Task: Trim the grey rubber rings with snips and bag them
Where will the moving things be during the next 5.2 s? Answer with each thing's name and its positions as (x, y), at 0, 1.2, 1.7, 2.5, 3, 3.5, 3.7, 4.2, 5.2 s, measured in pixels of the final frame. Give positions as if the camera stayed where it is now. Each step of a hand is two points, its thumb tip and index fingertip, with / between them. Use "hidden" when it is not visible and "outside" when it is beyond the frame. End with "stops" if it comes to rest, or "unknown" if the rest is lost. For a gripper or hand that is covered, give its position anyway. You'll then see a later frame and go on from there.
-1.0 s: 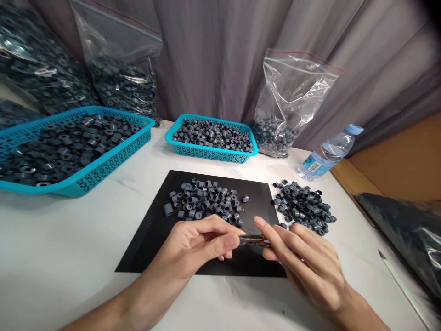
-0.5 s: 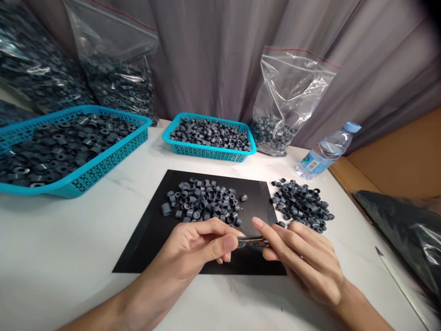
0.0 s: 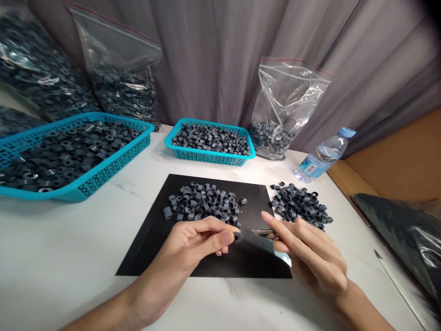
pink-handled metal snips: (266, 234) (270, 204) (258, 215) (266, 214) (264, 218) (301, 232) stops
grey rubber ring: (237, 236) (222, 217) hidden hidden hidden hidden hidden hidden hidden
left hand: (235, 231)/(238, 240) (221, 216)/(220, 218) (298, 49)/(295, 54) (278, 172)/(271, 165) (259, 193)/(255, 195) (270, 200)/(274, 196) (272, 203)/(273, 199) (266, 193)/(265, 193) (280, 208)/(278, 199)
right hand: (277, 243)/(272, 217) (267, 215)/(262, 205) (245, 217)/(247, 215) (254, 216)/(255, 211) (256, 222)/(260, 225) (272, 208)/(273, 206) (276, 205)/(272, 210) (280, 201)/(276, 206) (283, 208)/(280, 203)

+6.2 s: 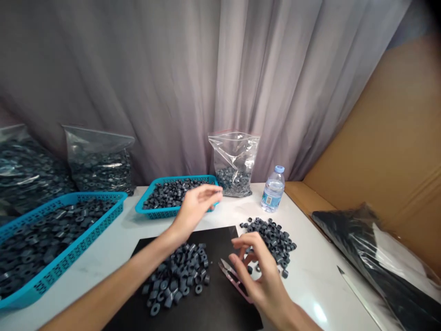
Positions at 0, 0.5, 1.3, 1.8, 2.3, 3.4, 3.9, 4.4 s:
handful of grey rubber rings: hidden hidden hidden hidden hidden (186, 269) (183, 291) (189, 284)
grey rubber ring: hidden hidden hidden hidden (205, 245) (215, 270) (204, 287) (205, 283)
left hand: (226, 191)/(226, 189) (239, 135)/(236, 132) (204, 252)/(205, 250) (201, 245)/(203, 249) (133, 318)/(143, 304) (186, 276)/(192, 262) (187, 301)/(189, 287) (185, 281)/(197, 277)
right hand: (237, 256)/(233, 245) (227, 262)/(220, 253) (221, 267)/(215, 262) (200, 249)/(203, 252) (205, 242)/(207, 246) (214, 270)/(217, 267) (210, 289)/(204, 282) (211, 289)/(206, 280)

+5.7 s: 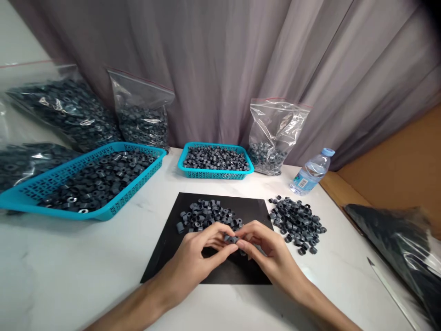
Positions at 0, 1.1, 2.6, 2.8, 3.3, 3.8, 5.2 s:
handful of grey rubber rings: (228, 239) (225, 244) (226, 249) (223, 241) stops
left hand: (236, 247)/(235, 241) (233, 235)/(232, 245) (233, 231)/(237, 244) (237, 236)/(240, 242) (242, 248)/(240, 241) (236, 244)/(239, 237) (232, 235)/(238, 236)
right hand: (240, 242)/(235, 240) (240, 252)/(234, 238) (246, 244)/(235, 237) (245, 245)/(237, 237) (245, 239)/(245, 230) (246, 242)/(241, 237) (244, 249)/(239, 240)

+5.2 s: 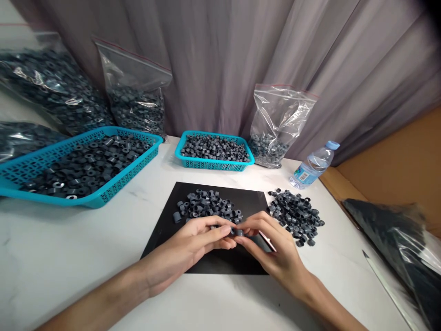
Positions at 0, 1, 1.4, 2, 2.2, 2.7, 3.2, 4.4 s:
handful of grey rubber rings: (220, 231) (226, 234) (230, 239) (220, 217) (221, 218) (227, 225) (222, 243) hidden
left hand: (230, 225)/(236, 226) (233, 230)/(237, 227) (230, 224)/(234, 226) (219, 211)/(224, 211) (221, 214)/(220, 216) (230, 222)/(238, 224) (234, 234)/(237, 237) (235, 224)/(237, 238)
right hand: (242, 240)/(237, 231) (248, 232)/(242, 224) (243, 236)/(236, 227) (238, 232)/(235, 222) (243, 227)/(237, 228) (247, 222)/(246, 223) (245, 224)/(245, 229) (240, 231)/(240, 234)

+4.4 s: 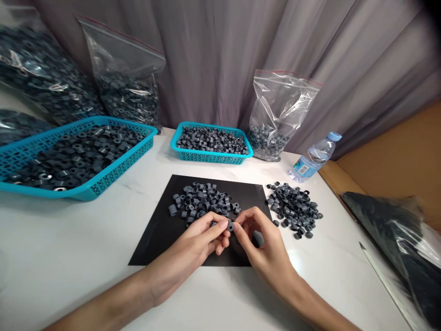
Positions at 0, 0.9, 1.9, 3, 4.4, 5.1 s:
handful of grey rubber rings: hidden hidden (220, 227) (212, 237) (213, 244) (214, 239)
left hand: (230, 217)/(233, 231) (228, 222)/(237, 233) (230, 235)/(234, 227) (222, 223)/(225, 235) (233, 219)/(237, 233) (228, 219)/(233, 229)
right hand: (236, 224)/(236, 227) (239, 233)/(238, 238) (237, 229)/(236, 236) (238, 228)/(232, 223) (232, 233)/(228, 217) (233, 230)/(227, 222)

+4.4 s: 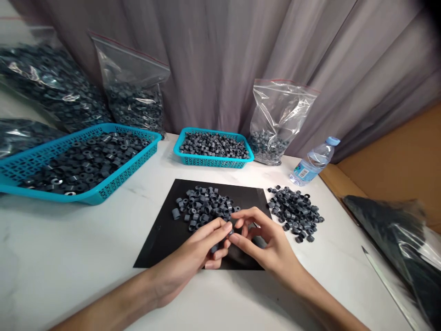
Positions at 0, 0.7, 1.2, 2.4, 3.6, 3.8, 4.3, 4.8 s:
handful of grey rubber rings: (216, 246) (217, 241) (214, 243) (215, 243) (215, 237) (215, 239) (215, 243) (215, 239)
grey rubber ring: hidden hidden hidden hidden (242, 222) (238, 225) (230, 235) (229, 234)
left hand: (235, 222)/(239, 236) (230, 222)/(236, 232) (229, 221)/(237, 230) (231, 227)/(234, 226) (225, 218)/(236, 229) (224, 218)/(235, 233) (232, 226)/(238, 232) (231, 223)/(241, 229)
right hand: (234, 235)/(230, 220) (235, 233)/(229, 225) (239, 233)/(231, 223) (242, 234)/(235, 220) (246, 223)/(243, 222) (243, 229)/(239, 227) (238, 235)/(237, 218) (243, 220)/(240, 217)

